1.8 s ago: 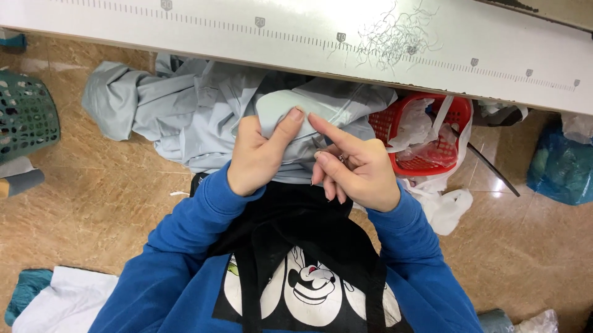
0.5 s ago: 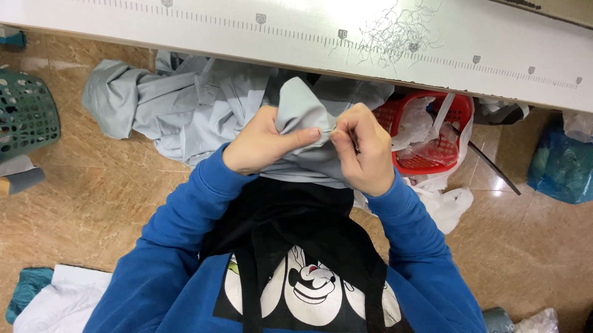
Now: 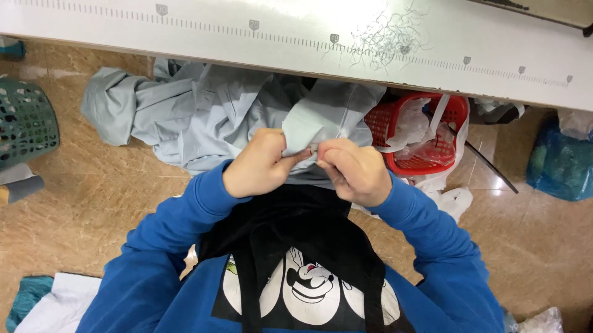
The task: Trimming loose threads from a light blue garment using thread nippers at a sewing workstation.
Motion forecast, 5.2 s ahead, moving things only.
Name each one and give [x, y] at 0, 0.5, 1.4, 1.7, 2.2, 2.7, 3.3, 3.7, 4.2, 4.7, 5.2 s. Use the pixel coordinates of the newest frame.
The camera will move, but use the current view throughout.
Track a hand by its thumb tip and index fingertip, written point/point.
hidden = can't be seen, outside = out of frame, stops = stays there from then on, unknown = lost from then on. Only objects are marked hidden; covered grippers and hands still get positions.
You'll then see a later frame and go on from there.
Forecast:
light blue garment: [273, 118] [273, 112] [280, 112] [284, 109] [278, 109] [277, 113] [283, 122] [262, 116] [288, 126] [287, 127] [278, 130]
metal thread nippers: [397, 108] [458, 57] [357, 144] [353, 190] [343, 174] [347, 148] [341, 123] [345, 145] [477, 104] [466, 56] [465, 57]
left hand: [305, 153]/[309, 149] [288, 124]/[310, 125] [300, 147]/[283, 159] [297, 140]/[280, 154] [290, 153]/[275, 151] [287, 160]/[274, 156] [269, 100]/[274, 104] [293, 153]/[320, 143] [261, 112]/[275, 103] [284, 117]/[297, 123] [296, 150]/[294, 152]
right hand: [317, 160]/[321, 161] [434, 48]/[429, 44] [330, 145]/[343, 141] [326, 214]/[330, 193] [331, 160]/[304, 132] [307, 154]/[306, 139] [322, 122]/[318, 132] [316, 139]/[320, 149] [461, 79]/[426, 103] [434, 48]/[435, 38] [425, 51]/[444, 38]

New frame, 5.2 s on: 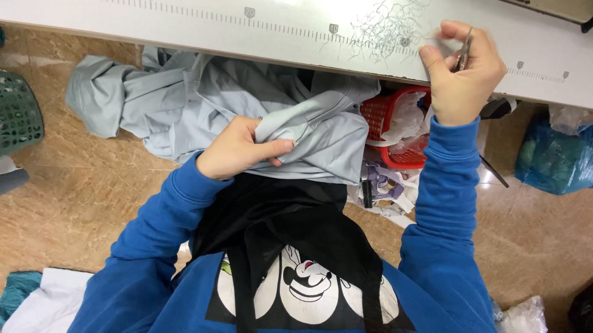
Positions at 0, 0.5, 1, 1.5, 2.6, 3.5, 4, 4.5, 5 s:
light blue garment: [273, 125] [283, 129] [285, 127] [284, 128] [283, 129] [277, 110] [278, 111] [280, 112] [282, 115]
metal thread nippers: [464, 52] [479, 59] [476, 57] [477, 57] [506, 50] [328, 144] [327, 143] [358, 135] [356, 140]
left hand: [292, 146]/[290, 148] [286, 106]/[280, 139] [285, 109]/[280, 138] [286, 109]/[278, 137] [282, 109]/[275, 140] [305, 105]/[299, 139] [304, 104]/[297, 138] [306, 106]/[299, 140] [314, 124]/[309, 135]
right hand: [424, 45]/[444, 31] [447, 40]/[468, 25] [452, 41]/[464, 28] [458, 42]/[467, 32] [482, 43]/[483, 24] [324, 151]/[310, 106] [320, 149]/[308, 103] [326, 134]/[322, 115] [328, 120]/[329, 137]

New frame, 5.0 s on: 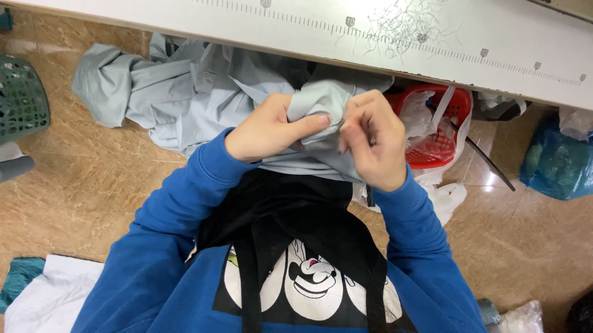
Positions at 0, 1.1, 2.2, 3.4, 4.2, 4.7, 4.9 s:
light blue garment: [295, 107] [276, 90] [270, 107] [296, 123] [276, 101] [272, 104] [272, 104]
metal thread nippers: [370, 135] [466, 75] [356, 156] [492, 101] [339, 139] [333, 136] [333, 137]
left hand: [327, 118]/[321, 130] [325, 122]/[310, 123] [311, 142]/[300, 159] [274, 117]/[290, 117] [301, 103]/[309, 125] [302, 102]/[293, 134] [303, 104]/[292, 135]
right hand: [342, 114]/[343, 132] [438, 69]/[430, 51] [322, 143]/[318, 126] [458, 60]/[447, 86] [325, 142]/[314, 101] stops

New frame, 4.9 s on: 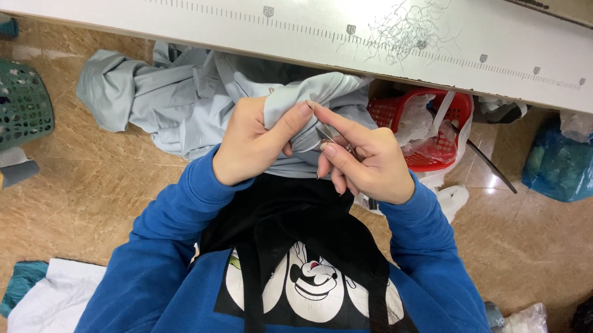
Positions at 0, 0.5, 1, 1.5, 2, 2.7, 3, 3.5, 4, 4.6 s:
light blue garment: [275, 109] [283, 111] [288, 112] [296, 106] [283, 91] [277, 108] [277, 109] [277, 109] [278, 109] [282, 102]
metal thread nippers: [335, 141] [364, 152] [340, 164] [439, 102] [449, 95] [343, 150] [342, 151] [361, 139] [360, 149] [354, 158]
left hand: [305, 109]/[295, 139] [313, 111]/[303, 144] [314, 129]/[309, 149] [323, 149]/[305, 147] [304, 105]/[304, 128] [300, 151]/[296, 150] [296, 149]/[298, 153] [293, 147]/[295, 148] [306, 148]/[296, 145] [314, 152]/[299, 154]
right hand: [327, 147]/[314, 108] [330, 124]/[332, 118] [305, 151]/[312, 161] [409, 75]/[406, 91] [432, 90]/[412, 64] [337, 154]/[312, 115] [337, 157]/[312, 117] [334, 149]/[323, 112] [334, 129]/[336, 134] [324, 155]/[329, 162]

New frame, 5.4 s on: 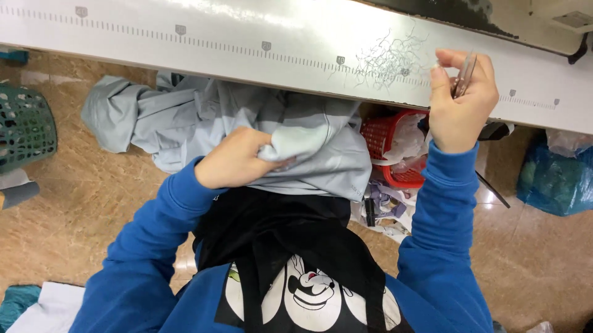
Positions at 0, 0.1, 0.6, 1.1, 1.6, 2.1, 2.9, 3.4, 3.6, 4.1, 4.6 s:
light blue garment: [280, 137] [279, 128] [273, 127] [272, 129] [273, 129] [274, 130] [280, 131] [285, 141] [283, 139] [282, 140] [281, 146]
metal thread nippers: [464, 76] [457, 77] [331, 160] [325, 159] [327, 159] [328, 156] [346, 168] [436, 119] [474, 98] [353, 165] [332, 171]
left hand: [293, 162]/[283, 163] [291, 135]/[276, 152] [299, 115]/[280, 160] [301, 114]/[279, 158] [302, 116]/[281, 160] [308, 119]/[284, 163] [299, 153]/[292, 165] [293, 186]/[296, 193] [308, 206]/[283, 190] [317, 187]/[303, 194] [305, 204]/[307, 204]
right hand: [438, 67]/[437, 54] [439, 71]/[445, 55] [324, 165]/[309, 135] [320, 165]/[307, 134] [323, 165]/[310, 136] [323, 163]/[313, 135] [323, 155]/[328, 165] [359, 133]/[356, 130] [448, 71]/[452, 90] [335, 208]/[314, 162] [327, 190]/[312, 183]

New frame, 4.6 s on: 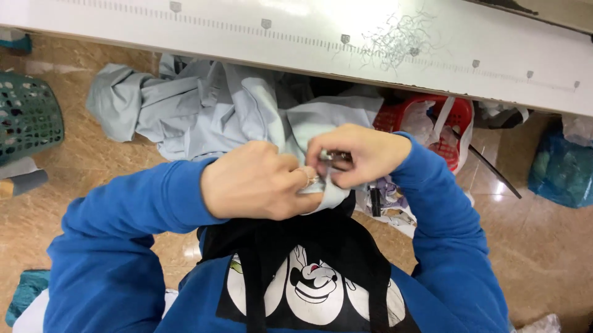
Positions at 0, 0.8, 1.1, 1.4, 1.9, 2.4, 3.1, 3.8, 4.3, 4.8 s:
light blue garment: [283, 131] [272, 131] [271, 128] [267, 128] [271, 128] [278, 124] [267, 106] [276, 128] [279, 137] [278, 136]
metal thread nippers: [335, 157] [319, 162] [317, 167] [317, 168] [338, 173] [345, 164] [354, 161] [469, 65] [333, 165] [330, 164]
left hand: [306, 191]/[309, 191] [284, 150]/[282, 157] [292, 171]/[286, 159] [287, 170]/[288, 162] [284, 169]/[282, 171] [286, 139]/[297, 145] [304, 136]/[311, 132] [262, 142]/[245, 132] [301, 120]/[293, 138] [302, 117]/[297, 136]
right hand: [330, 177]/[315, 169] [313, 166]/[308, 119] [309, 170]/[302, 123] [308, 171]/[303, 124] [304, 162]/[303, 141] [320, 142]/[323, 147] [323, 149]/[325, 158] [441, 52]/[442, 46] [319, 162]/[311, 127] [320, 160]/[312, 124]

